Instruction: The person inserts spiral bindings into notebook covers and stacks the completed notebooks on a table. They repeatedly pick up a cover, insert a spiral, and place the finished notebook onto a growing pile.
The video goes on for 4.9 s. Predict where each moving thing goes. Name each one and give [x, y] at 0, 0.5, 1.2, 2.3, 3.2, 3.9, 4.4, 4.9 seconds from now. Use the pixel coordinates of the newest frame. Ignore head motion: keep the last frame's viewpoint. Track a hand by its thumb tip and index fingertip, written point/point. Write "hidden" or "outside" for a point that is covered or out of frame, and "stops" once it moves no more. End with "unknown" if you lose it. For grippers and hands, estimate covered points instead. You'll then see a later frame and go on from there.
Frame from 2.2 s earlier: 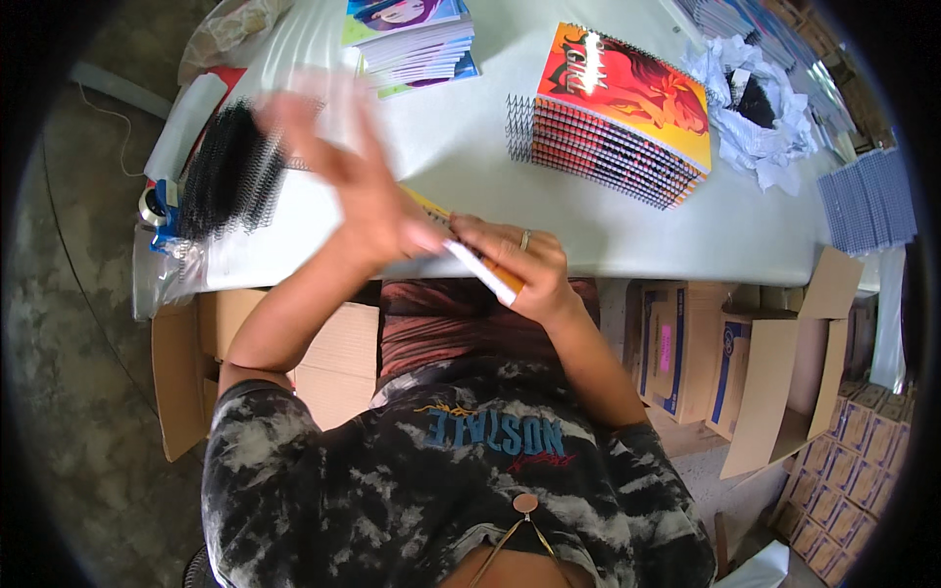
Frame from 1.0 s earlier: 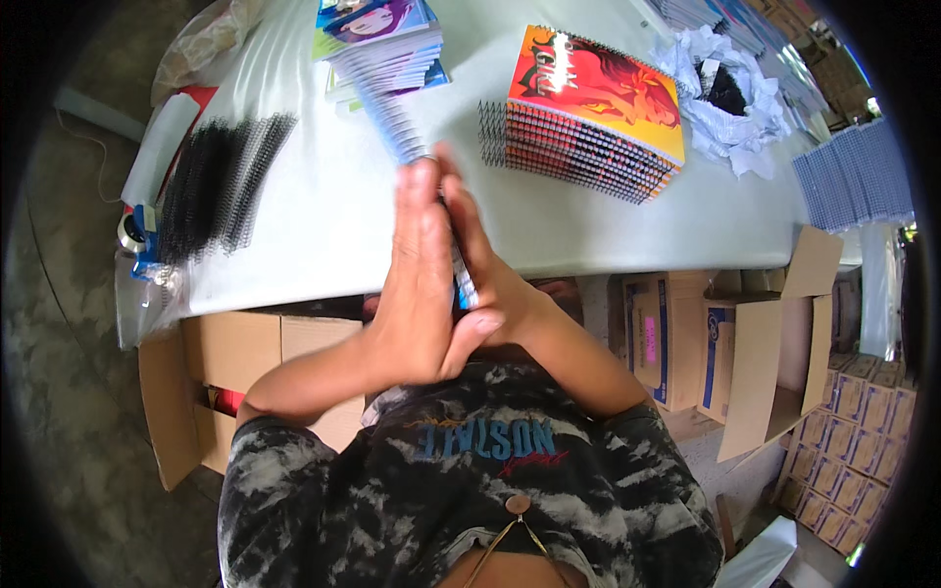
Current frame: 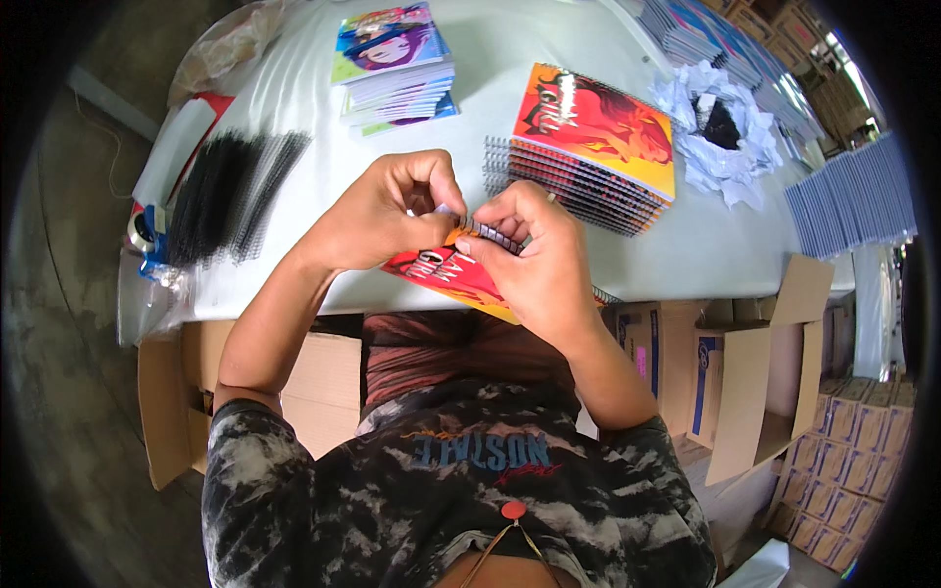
red and yellow notebook: [473, 273] [638, 84] [596, 121] stops
black spiral coil: [515, 245] [625, 166] [578, 160] stops
blue and purple notebook: [388, 41] [388, 41] [388, 41] [381, 32] [449, 246] [465, 230] [468, 211] [459, 220]
black spiral coil: hidden hidden hidden hidden hidden [264, 168] [322, 199] [306, 191]
left hand: [443, 233]/[442, 220] [527, 89]/[493, 59] [501, 117]/[488, 95] [392, 55]/[393, 46] [386, 245]/[382, 219] [266, 150]/[257, 153] [342, 173]/[349, 195] [336, 142]/[328, 191]
right hand: [465, 245]/[486, 226] [716, 177]/[741, 172] [626, 238]/[641, 212] [493, 506]/[480, 500] [492, 261]/[487, 240] [513, 249]/[508, 217] [519, 224]/[516, 197] [510, 239]/[499, 214]

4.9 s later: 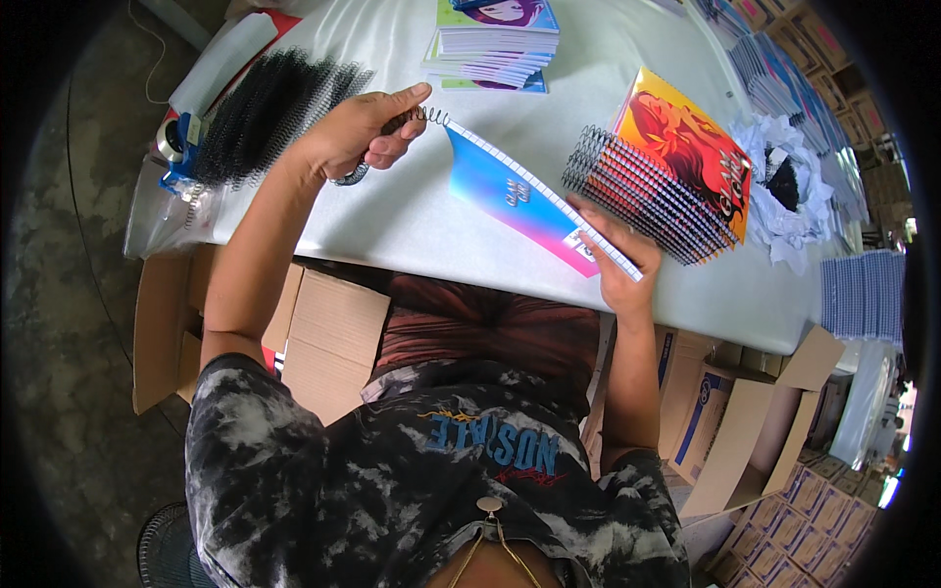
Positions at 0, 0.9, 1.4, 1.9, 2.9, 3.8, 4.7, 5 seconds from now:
blue and purple notebook: [532, 203] [522, 210] [520, 212] [506, 237] [530, 249] [436, 191] [481, 195] [562, 178]
black spiral coil: [379, 129] [380, 121] [375, 116] [374, 134] [430, 147] [397, 142] [470, 154] [566, 154]
left hand: [426, 86]/[404, 136] [426, 139]/[439, 110] [419, 148]/[435, 118] [447, 238]/[400, 120] [473, 306]/[466, 199] [459, 308]/[468, 206] [528, 315]/[545, 197] [543, 269]/[515, 161]
right hand: [582, 237]/[580, 210] [570, 240]/[565, 207] [567, 244]/[560, 215] [545, 263]/[546, 235] [544, 270]/[548, 246] [485, 235]/[480, 203] [500, 251]/[512, 206] [493, 287]/[561, 157]

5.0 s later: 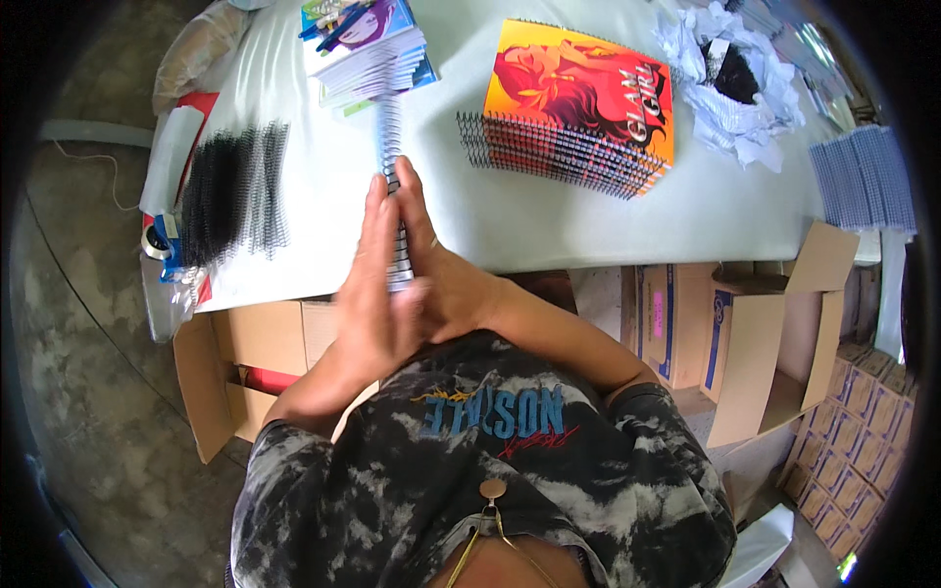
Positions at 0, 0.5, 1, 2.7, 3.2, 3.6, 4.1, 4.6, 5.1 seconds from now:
blue and purple notebook: [396, 206] [394, 263] [437, 216] [586, 77] stops
black spiral coil: [393, 184] [426, 212] [496, 167] [590, 29] stops
blue and purple notebook: [357, 29] [357, 29] [357, 29] [357, 29] [357, 29] [357, 29] [358, 17] [327, 54] [435, 212]
left hand: [413, 280]/[362, 205] [357, 223]/[362, 206] [397, 208]/[388, 170] [97, 513]/[73, 503] [106, 524]/[78, 513] unknown
right hand: [382, 306]/[383, 193] [397, 230]/[408, 214] [504, 192]/[536, 159] unknown

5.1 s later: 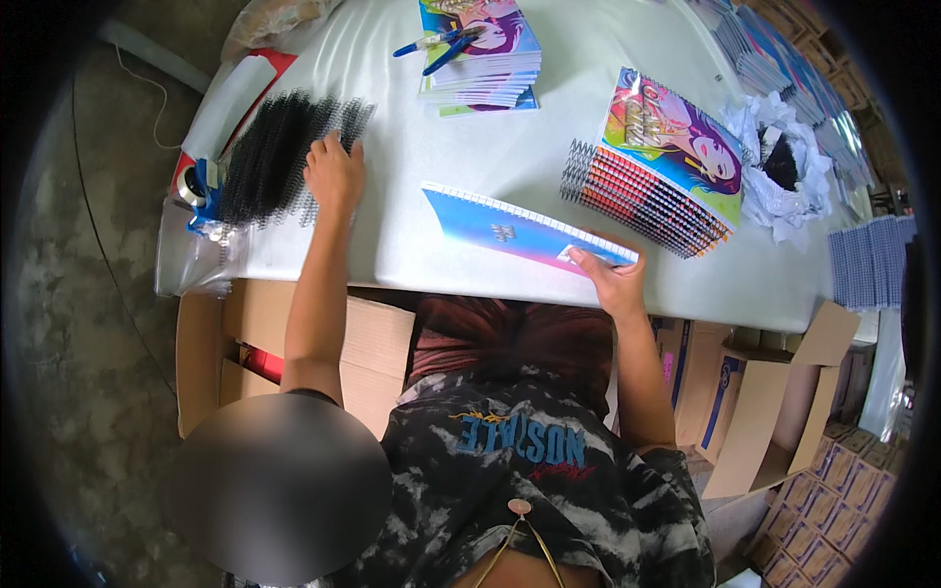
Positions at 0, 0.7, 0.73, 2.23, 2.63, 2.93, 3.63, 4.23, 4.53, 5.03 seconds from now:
blue and purple notebook: [522, 232] [541, 206] [542, 205] [524, 225] [499, 249] [506, 262] [509, 237] [497, 240] [482, 219] [474, 233]
black spiral coil: [341, 147] [403, 176] [404, 175] [395, 143] [390, 168] [401, 178] [429, 185] [452, 189] [458, 184] [445, 204]
left hand: [361, 150]/[349, 141] [434, 158]/[438, 170] [440, 157]/[440, 172] [459, 170]/[458, 118] [463, 265]/[426, 174] [472, 299]/[462, 205] [505, 336]/[494, 250] [501, 352]/[522, 278] [503, 353]/[519, 265] [543, 315]/[541, 217]
right hand: [576, 253]/[575, 236] [590, 235]/[592, 206] [590, 234]/[591, 205] [569, 253]/[563, 226] [536, 279]/[535, 251] [532, 287]/[531, 260] [545, 277]/[545, 256] [531, 272]/[541, 239] [522, 266]/[526, 228] [504, 278]/[507, 238]

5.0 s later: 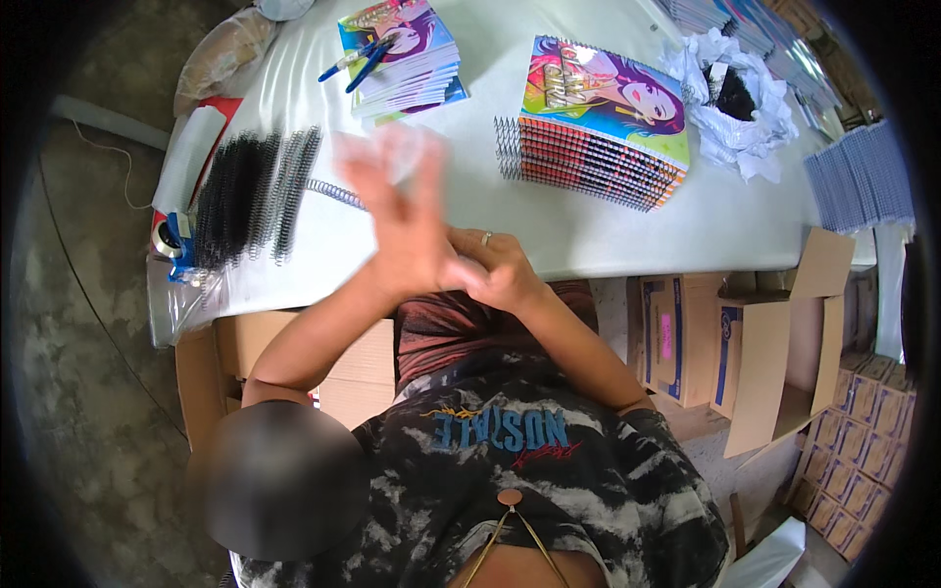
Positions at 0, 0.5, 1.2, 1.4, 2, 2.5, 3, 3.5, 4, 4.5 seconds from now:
blue and purple notebook: [419, 232] [449, 287] [480, 253] [576, 77] [594, 93] stops
black spiral coil: [385, 212] [478, 219] [532, 230] [575, 160] [571, 129] stops
blue and purple notebook: [394, 35] [394, 35] [394, 35] [394, 35] [388, 30] outside [479, 202] [510, 179] [509, 181] [500, 197]
black spiral coil: hidden hidden hidden hidden hidden hidden [294, 182] [322, 156] [362, 153] [356, 157]
left hand: [498, 297]/[468, 200] [388, 225]/[397, 215] [452, 217]/[449, 198] [475, 73]/[428, 39] [434, 43]/[414, 28] outside [305, 172]/[288, 176] [333, 153]/[353, 145] [397, 134]/[395, 142] [408, 154]/[407, 135]
right hand: [452, 269]/[441, 230] [416, 237]/[424, 192] [474, 222]/[487, 207] [698, 118]/[725, 110] [654, 149]/[688, 147] [647, 132]/[689, 101] [528, 215]/[522, 198] [555, 197]/[557, 165] [557, 198]/[551, 172] [550, 213]/[541, 188]

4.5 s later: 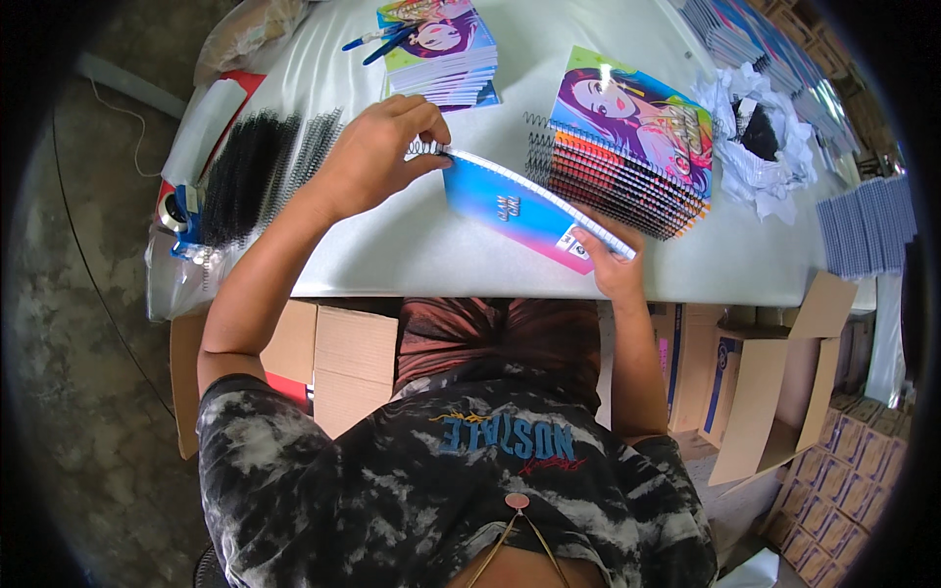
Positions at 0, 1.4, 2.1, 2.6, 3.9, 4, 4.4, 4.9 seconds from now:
blue and purple notebook: [526, 210] [484, 244] [469, 259] [474, 249] [481, 248] [481, 249] [478, 254] [468, 242]
black spiral coil: [390, 150] [368, 164] [368, 185] [361, 193] [371, 186] [371, 189] [369, 191] [369, 174]
left hand: [444, 155]/[444, 135] [453, 261]/[417, 177] [447, 303]/[415, 226] [420, 184]/[390, 193] [418, 210]/[419, 192] [419, 215]/[417, 197] [414, 214]/[407, 200] [441, 247]/[412, 159]
right hand: [576, 234]/[571, 208] [523, 272]/[521, 244] [507, 282]/[507, 257] [517, 268]/[504, 239] [527, 265]/[511, 237] [527, 266]/[511, 238] [516, 265]/[498, 237] [516, 255]/[507, 227]

